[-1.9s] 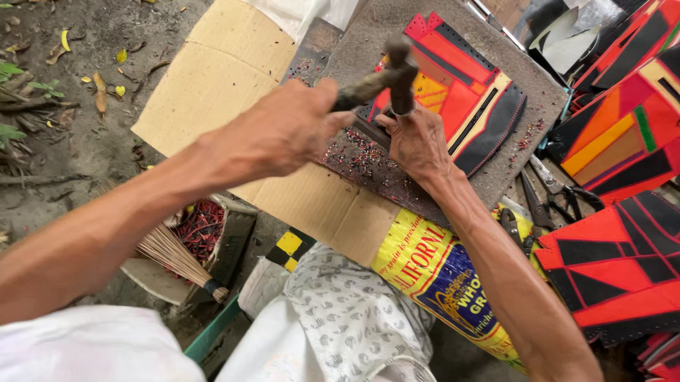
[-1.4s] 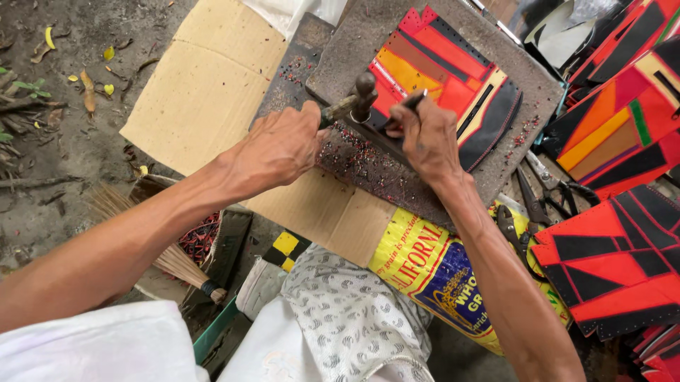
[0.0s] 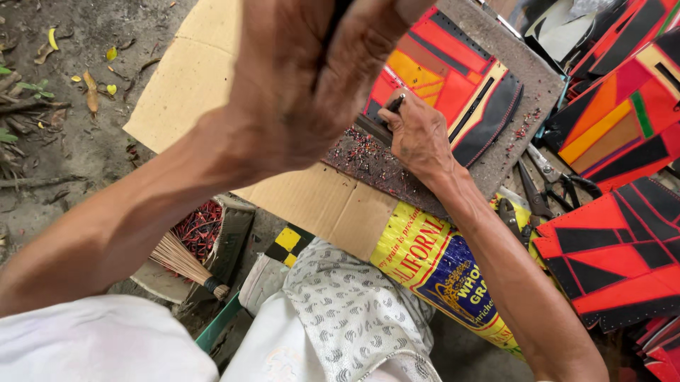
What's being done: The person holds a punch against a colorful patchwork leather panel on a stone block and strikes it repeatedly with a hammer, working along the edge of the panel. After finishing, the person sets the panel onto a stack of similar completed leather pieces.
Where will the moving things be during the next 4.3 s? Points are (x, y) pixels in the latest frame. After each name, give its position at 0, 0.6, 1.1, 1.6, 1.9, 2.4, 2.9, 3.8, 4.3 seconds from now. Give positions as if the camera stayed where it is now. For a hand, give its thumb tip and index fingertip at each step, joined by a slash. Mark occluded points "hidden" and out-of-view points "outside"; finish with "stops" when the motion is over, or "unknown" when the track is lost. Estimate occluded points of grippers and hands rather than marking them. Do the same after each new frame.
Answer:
ball-peen hammer: (340, 13) (349, 103) (348, 102) (401, 45) (410, 65) (364, 88) (354, 110) (427, 50) (413, 77)
metal hole punch: (394, 104) (416, 103) (412, 111) (407, 109) (404, 109) (401, 110) (420, 115) (412, 113) (408, 115)
left hand: outside/(396, 30) (332, 130)/(307, 127) (330, 131)/(303, 131) (366, 93)/(337, 93) (377, 99)/(347, 89) (343, 114)/(314, 111) (334, 138)/(309, 133) (390, 100)/(362, 93) (385, 103)/(360, 96)
right hand: (384, 112)/(395, 113) (406, 101)/(409, 110) (406, 111)/(404, 116) (395, 114)/(401, 116) (392, 114)/(403, 116) (397, 117)/(399, 107) (413, 114)/(412, 120) (401, 118)/(406, 121) (399, 118)/(407, 118)

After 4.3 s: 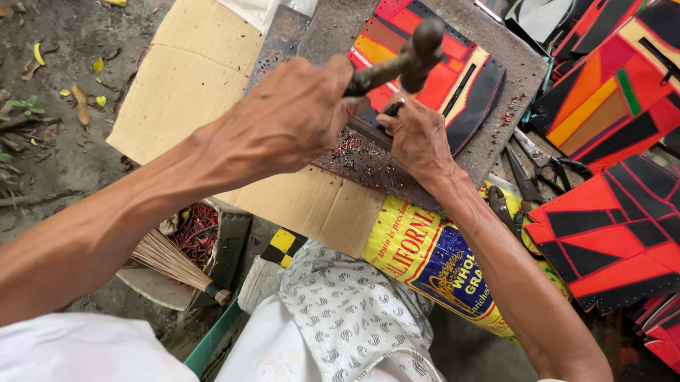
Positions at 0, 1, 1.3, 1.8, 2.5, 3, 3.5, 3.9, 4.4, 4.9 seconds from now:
ball-peen hammer: (390, 69) (332, 98) (333, 105) (337, 105) (337, 103) (375, 82) (399, 3) (342, 71) (344, 106) (344, 107)
metal hole punch: (393, 108) (382, 92) (519, 126) (414, 104) (393, 104) (385, 104) (384, 97) (384, 95) (406, 105) (399, 108)
patchwork leather panel with white zipper: (430, 72) (412, 63) stops
left hand: (364, 97)/(338, 92) (312, 127)/(290, 121) (316, 135)/(293, 130) (319, 135)/(299, 132) (321, 134)/(299, 128) (362, 103)/(327, 96) (368, 67)/(341, 63) (332, 102)/(301, 103) (327, 134)/(302, 133) (326, 135)/(301, 134)
right hand: (385, 112)/(393, 111) (378, 89)/(384, 98) (519, 110)/(510, 119) (403, 102)/(399, 108) (383, 105)/(388, 108) (377, 106)/(383, 102) (373, 106)/(386, 107) (380, 105)/(384, 100) (397, 104)/(397, 110) (392, 107)/(394, 113)

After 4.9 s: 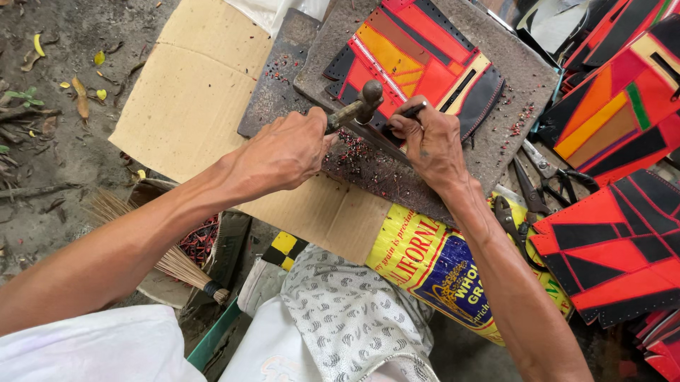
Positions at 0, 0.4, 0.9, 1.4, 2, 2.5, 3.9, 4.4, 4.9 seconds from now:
ball-peen hammer: (351, 111) (405, 52) (413, 67) (382, 83) (352, 114) (351, 114) (391, 85) (359, 118) (353, 122)
metal hole punch: (406, 115) (402, 110) (396, 108) (394, 108) (417, 113) (414, 117) (400, 116) (427, 103) (453, 124)
left hand: (332, 140)/(306, 138) (370, 100)/(347, 92) (384, 107)/(352, 97) (350, 114)/(328, 105) (332, 140)/(305, 138) (330, 143)/(304, 140) (372, 116)/(342, 109) (337, 146)/(313, 138) (334, 147)/(309, 142)
right hand: (399, 113)/(400, 119) (390, 114)/(395, 117) (383, 117)/(392, 113) (382, 114)/(394, 110) (408, 116)/(406, 123) (403, 116)/(404, 123) (390, 120)/(400, 118) (413, 99)/(419, 114) (441, 118)/(434, 125)

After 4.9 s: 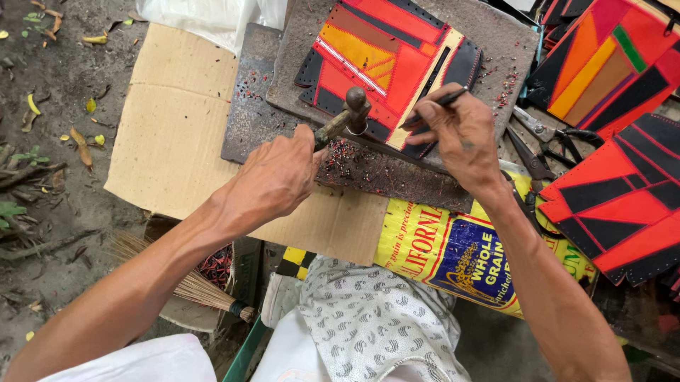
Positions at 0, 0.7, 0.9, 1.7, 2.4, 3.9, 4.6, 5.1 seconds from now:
metal hole punch: (438, 106) (412, 115) (410, 116) (416, 122) (403, 118) (392, 105) (400, 117) (409, 112)
right hand: (425, 103)/(420, 111) (402, 120)/(401, 125) (401, 123)/(399, 126) (402, 126)/(403, 130) (391, 125)/(393, 126) (379, 115)/(385, 117) (390, 123)/(391, 127) (393, 120)/(397, 127)

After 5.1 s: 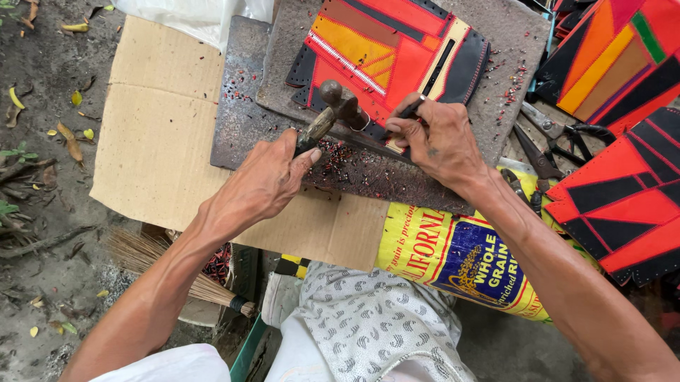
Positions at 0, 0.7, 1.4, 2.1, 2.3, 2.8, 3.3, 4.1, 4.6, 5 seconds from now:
ball-peen hammer: (322, 122) (323, 123) (307, 104) (304, 103) (316, 119) (365, 67) (406, 62) (391, 67) (335, 104) (344, 117)
metal hole punch: (409, 109) (398, 108) (396, 111) (391, 111) (384, 115) (394, 107) (393, 104) (388, 107) (389, 108) (396, 101)
left hand: (315, 152)/(289, 159) (315, 153)/(291, 158) (295, 143)/(273, 149) (290, 140)/(270, 142) (302, 148)/(279, 152) (335, 114)/(315, 115) (375, 125)/(345, 109) (376, 109)/(336, 110) (316, 138)/(291, 143) (329, 148)/(302, 147)
right hand: (392, 117)/(397, 124) (386, 120)/(394, 122) (389, 118)/(389, 122) (380, 117)/(382, 121) (378, 119)/(381, 124) (385, 114)/(390, 119) (388, 115)/(392, 110) (381, 117)/(396, 119) (387, 123)/(388, 114) (388, 107)/(396, 111)

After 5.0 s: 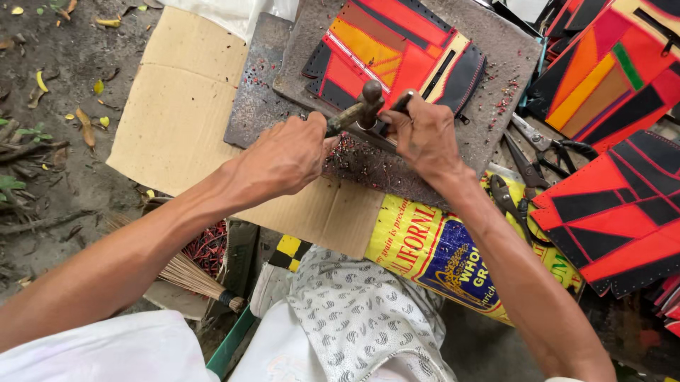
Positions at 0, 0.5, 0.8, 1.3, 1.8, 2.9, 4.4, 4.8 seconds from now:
ball-peen hammer: (350, 115) (351, 114) (350, 116) (405, 95) (411, 87) (354, 115) (394, 83) (446, 51)
metal hole punch: (399, 105) (420, 117) (414, 116) (410, 118) (408, 121) (409, 117) (417, 124) (415, 123)
left hand: (333, 141)/(308, 139) (334, 145)/(308, 142) (330, 145)/(307, 141) (378, 131)/(344, 119) (382, 127)/(353, 113) (342, 140)/(316, 137) (364, 118)/(342, 120) (395, 112)/(365, 105)
right hand: (392, 110)/(398, 115) (413, 117)/(410, 122) (404, 120)/(407, 125) (397, 124)/(404, 121) (397, 125)/(404, 117) (396, 121)/(405, 123) (405, 129)/(415, 135) (404, 129)/(413, 130)

